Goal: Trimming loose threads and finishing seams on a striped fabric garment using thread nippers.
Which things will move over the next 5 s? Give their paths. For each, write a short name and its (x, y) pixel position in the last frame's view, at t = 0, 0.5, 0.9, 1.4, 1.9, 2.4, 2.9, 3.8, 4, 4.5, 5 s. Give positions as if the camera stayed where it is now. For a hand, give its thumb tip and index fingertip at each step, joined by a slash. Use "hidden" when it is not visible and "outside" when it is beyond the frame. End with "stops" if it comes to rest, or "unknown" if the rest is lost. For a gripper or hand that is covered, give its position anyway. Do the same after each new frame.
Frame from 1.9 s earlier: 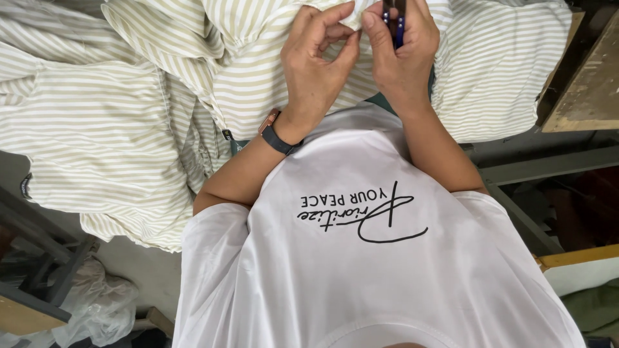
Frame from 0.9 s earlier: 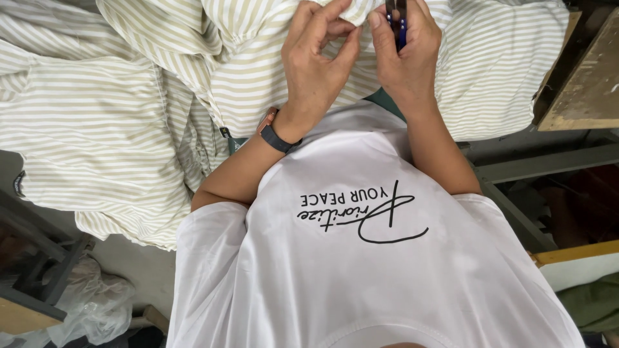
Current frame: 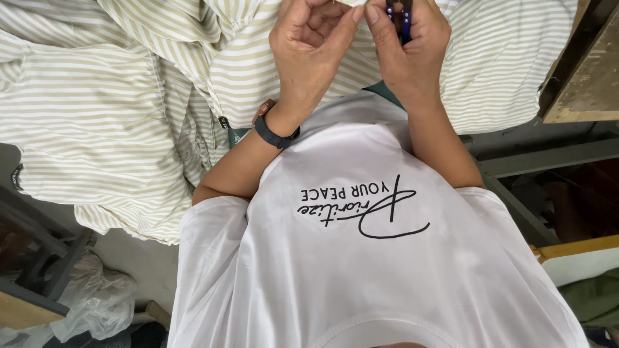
blue-handled thread nippers: (399, 14) (380, 36) (374, 33) (371, 28) (372, 22) (380, 10) (377, 14) (381, 19) (374, 13) (384, 12) outside
beige and white striped garment: (287, 43) (285, 39) (283, 37) (277, 35) (275, 37) (274, 34) (278, 35) (275, 45) stops
left hand: (360, 12)/(343, 6) (351, 10)/outside (347, 6)/outside (344, 1)/outside outside outside (348, 7)/outside (340, 20)/(334, 13) (336, 26)/(336, 10) (338, 26)/(337, 21) (336, 23)/(334, 24)
right hand: (372, 5)/(375, 17) (367, 34)/(368, 3) (359, 30)/outside (357, 22)/outside (356, 17)/(357, 8) (382, 16)/outside (361, 15)/(369, 2) (362, 11)/(365, 13) (369, 17)/(370, 18) (367, 11)/(365, 20) outside/(384, 9)

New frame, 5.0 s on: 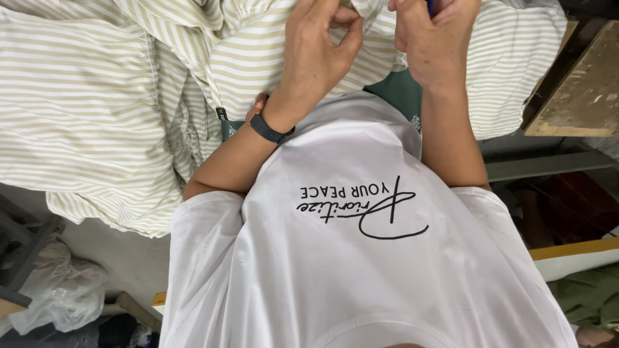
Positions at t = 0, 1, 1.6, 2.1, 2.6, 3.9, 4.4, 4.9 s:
blue-handled thread nippers: (430, 5) outside outside (375, 10) (373, 10) (387, 17) (379, 20) (377, 21)
beige and white striped garment: (288, 41) (320, 20) (317, 22) (304, 29) (302, 30) (306, 33) stops
left hand: (351, 23)/(350, 24) outside outside outside outside outside outside outside
right hand: outside/(400, 14) outside (377, 2)/outside (358, 11)/outside (356, 14)/outside (365, 17)/(368, 5) (356, 21)/(359, 14) (353, 23)/(356, 16)

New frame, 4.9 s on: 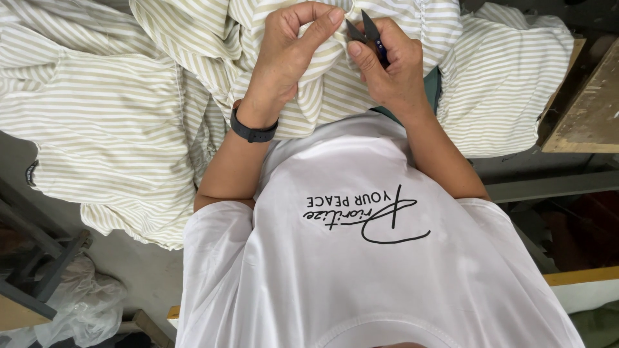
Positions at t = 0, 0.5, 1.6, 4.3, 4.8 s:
blue-handled thread nippers: (374, 42) (368, 41) (409, 28) (428, 42) (426, 38)
left hand: (341, 13)/(346, 23) (351, 17)/(354, 29) (357, 34)/(352, 23) (226, 15)/(235, 13) (310, 18)/(291, 17)
right hand: (352, 44)/(356, 38) (364, 32)/(357, 45) (373, 15)/(373, 22) (410, 49)/(426, 46) (407, 40)/(420, 32)

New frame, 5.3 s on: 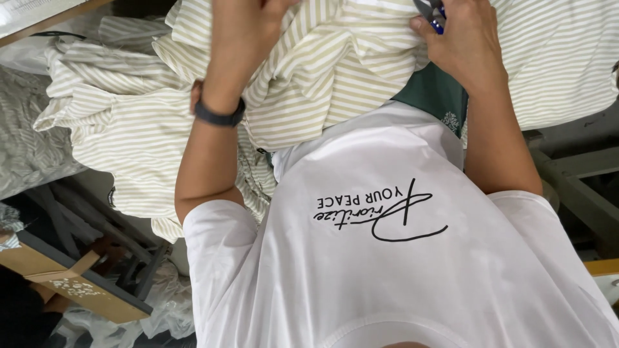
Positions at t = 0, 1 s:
blue-handled thread nippers: (432, 14) (340, 19)
right hand: (415, 23)/(430, 4) (301, 32)/(326, 29)

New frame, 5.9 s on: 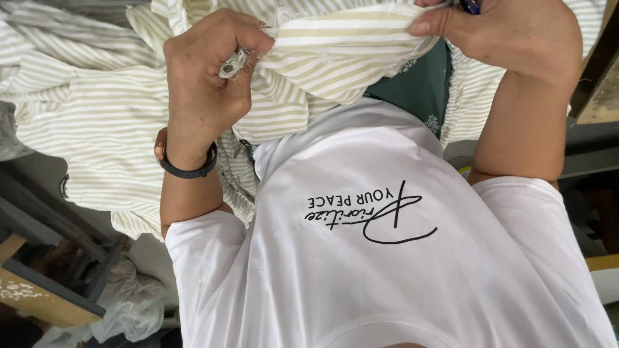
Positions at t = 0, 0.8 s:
left hand: (239, 62)/(264, 52) (309, 38)/(323, 37)
right hand: (420, 20)/(433, 15) (444, 1)/(428, 4)

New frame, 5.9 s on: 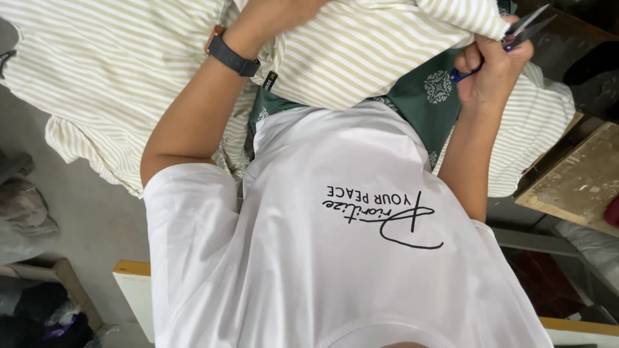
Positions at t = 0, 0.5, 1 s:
blue-handled thread nippers: (505, 43) (480, 53) (477, 43)
right hand: (480, 30)/(500, 36) (466, 30)/(471, 40) (461, 22)/(476, 44)

